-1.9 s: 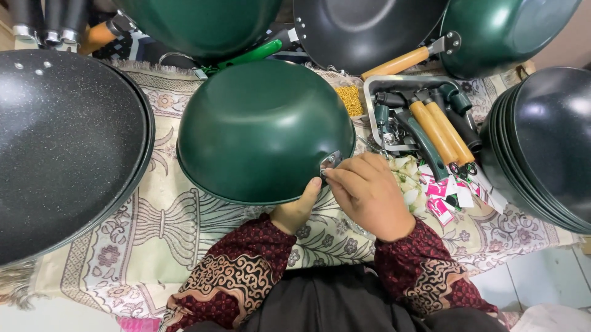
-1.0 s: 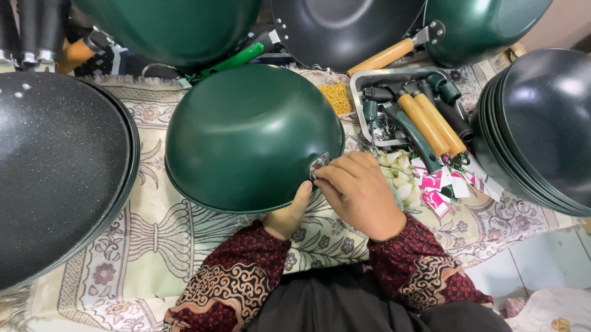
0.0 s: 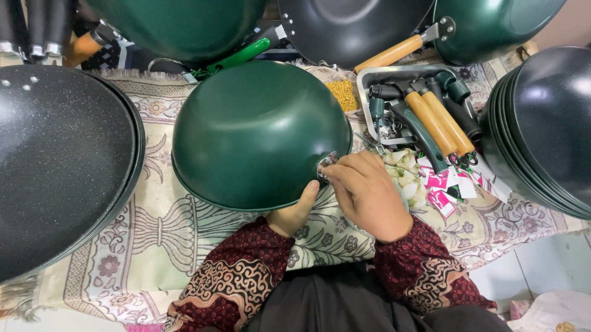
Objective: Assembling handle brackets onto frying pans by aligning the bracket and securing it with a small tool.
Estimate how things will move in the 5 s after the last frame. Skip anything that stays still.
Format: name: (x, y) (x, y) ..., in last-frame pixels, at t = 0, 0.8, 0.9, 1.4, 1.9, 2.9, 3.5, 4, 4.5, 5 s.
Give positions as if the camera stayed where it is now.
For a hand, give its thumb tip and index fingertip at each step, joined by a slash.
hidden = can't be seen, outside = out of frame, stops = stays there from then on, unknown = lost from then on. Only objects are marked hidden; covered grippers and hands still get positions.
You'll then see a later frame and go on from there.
right hand: (330, 174)/(324, 173) (331, 173)/(322, 173) (331, 176)/(321, 175) (324, 179)/(324, 176) (321, 178)/(331, 181) (321, 190)/(327, 180) (324, 185)/(327, 179) (329, 178)/(323, 173) (322, 175)/(310, 178) (323, 176)/(311, 169)

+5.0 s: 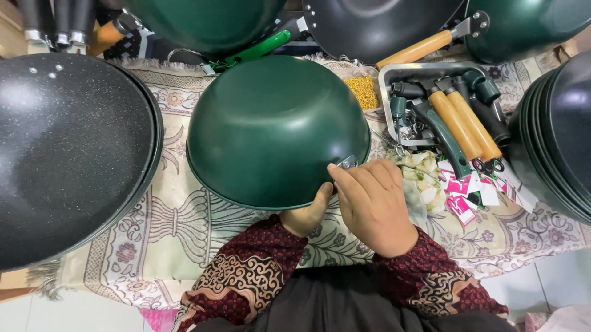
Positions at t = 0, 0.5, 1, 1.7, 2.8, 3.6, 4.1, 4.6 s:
green wok pan without handle: (278, 132) (280, 135) (283, 134) (281, 141) (273, 144) (267, 146) (260, 145) (261, 145)
silver metal handle bracket: (346, 163) (346, 166) (346, 165) (339, 174) (327, 182) (313, 207) (302, 211) (298, 212)
left hand: (329, 182)/(326, 161) (327, 177)/(327, 156) (324, 179)/(327, 158) (314, 183)/(315, 160) (303, 192)/(307, 174) (281, 205)/(305, 192) (269, 209)/(290, 191) (268, 212)/(286, 197)
right hand: (342, 178)/(329, 170) (342, 181)/(325, 179) (341, 175)/(330, 174) (333, 187)/(320, 186) (320, 196)/(313, 203) (422, 198)/(419, 193) (394, 203)/(396, 209) (387, 209)/(388, 215)

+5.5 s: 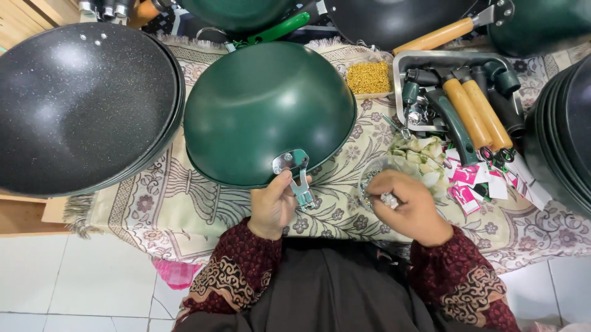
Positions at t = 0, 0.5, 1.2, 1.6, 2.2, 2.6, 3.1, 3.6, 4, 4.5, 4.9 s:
green wok pan without handle: (270, 114) (274, 123) (273, 123) (272, 126) (279, 127) (281, 131) (282, 132) (283, 129) (279, 127) (281, 114) (286, 99)
silver metal handle bracket: (296, 174) (302, 187) (295, 187) (295, 189) (304, 193) (304, 200) (302, 201) (307, 197) (305, 198) (317, 172) (335, 146)
left hand: (294, 182)/(284, 164) (299, 182)/(283, 153) (290, 184)/(271, 155) (290, 181)/(270, 151) (299, 186)/(285, 161) (298, 196)/(288, 171) (294, 194)/(283, 169) (294, 190)/(279, 164) (295, 192)/(279, 165) (309, 172)/(296, 149) (330, 145)/(324, 123)
right hand: (369, 199)/(368, 192) (310, 181)/(315, 174) (299, 174)/(298, 147) (300, 173)/(297, 144) (331, 198)/(331, 171) (335, 214)/(334, 176) (335, 215)/(329, 196) (396, 182)/(396, 182) (380, 189)/(383, 197) (377, 190)/(382, 197) (376, 195)/(379, 190)

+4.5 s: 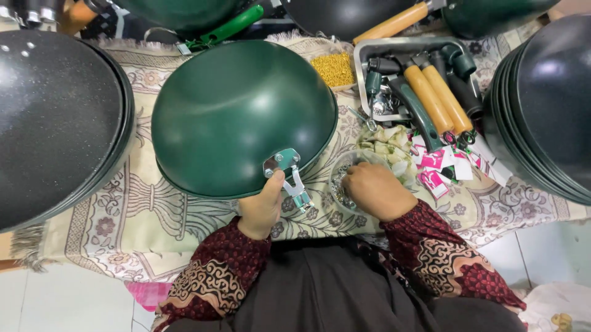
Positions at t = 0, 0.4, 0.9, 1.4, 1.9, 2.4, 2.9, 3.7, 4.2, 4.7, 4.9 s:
green wok pan without handle: (244, 119) (246, 104) (239, 101) (237, 103) (233, 103) (233, 104) (231, 104) (233, 103) stops
silver metal handle bracket: (288, 175) (303, 148) (302, 150) (303, 152) (299, 152) (301, 153) (299, 153) (304, 151) (304, 153) (299, 150) (299, 150)
left hand: (280, 176)/(264, 154) (297, 148)/(288, 126) (297, 141)/(295, 121) (303, 145)/(293, 120) (300, 146)/(290, 121) (302, 149)/(289, 121) (302, 146)/(292, 119) (302, 148)/(294, 125) (304, 145)/(294, 119) (297, 142)/(288, 122) (297, 143)/(289, 127)
right hand: (351, 185)/(357, 192) (350, 191)/(353, 186) (329, 144)/(326, 139) (316, 140)/(313, 136) (313, 140)/(311, 137) (313, 142)/(312, 136) (315, 142)/(313, 140) (321, 141)/(318, 135) (315, 143)/(317, 139) (340, 147)/(339, 147) (329, 161)/(329, 155)

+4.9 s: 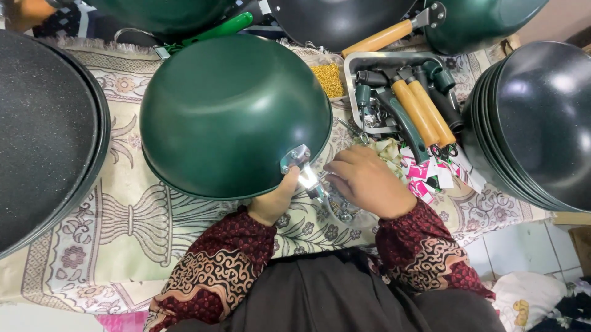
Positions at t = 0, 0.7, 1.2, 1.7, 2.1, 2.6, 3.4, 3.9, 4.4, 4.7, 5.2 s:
left hand: (300, 161)/(291, 144) (291, 165)/(277, 142) (294, 161)/(280, 137) (299, 158)/(290, 136) (297, 160)/(292, 141) (297, 159)/(294, 139) (297, 161)/(296, 144) stops
right hand: (330, 177)/(330, 172) (313, 176)/(324, 171) (317, 161)/(317, 153) (317, 155)/(309, 154) (311, 151)/(304, 151) (308, 156)/(303, 154) (309, 155)/(310, 152) (310, 154)/(309, 155) (311, 158)/(311, 155) (313, 156)/(309, 154) (311, 154)/(318, 155)

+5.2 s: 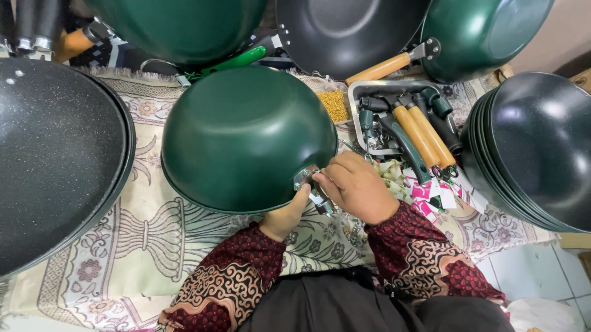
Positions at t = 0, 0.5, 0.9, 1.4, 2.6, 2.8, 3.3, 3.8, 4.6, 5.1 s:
green wok pan without handle: (249, 139) (249, 140) (249, 140) (248, 140) (250, 138) (248, 139) (249, 141) (249, 139) (255, 153) (256, 158)
silver metal handle bracket: (312, 187) (313, 187) (314, 188) (312, 188) (311, 188) (310, 188) (311, 190) (308, 189) (305, 202) (306, 212)
left hand: (308, 180)/(308, 162) (311, 181)/(310, 164) (310, 181)/(305, 164) (311, 180)/(303, 159) (305, 180)/(305, 159) (307, 182)/(306, 161) (308, 182)/(302, 161) (303, 182)/(302, 164) (298, 209)/(298, 187) (281, 206)/(297, 195)
right hand: (319, 173)/(325, 174) (322, 176)/(321, 173) (335, 174)/(326, 177) (331, 174)/(322, 173) (321, 174)/(318, 175) (315, 179)/(319, 172) (319, 175)/(319, 176) (319, 175)/(319, 174) (331, 191)/(325, 197) (319, 200)/(322, 201)

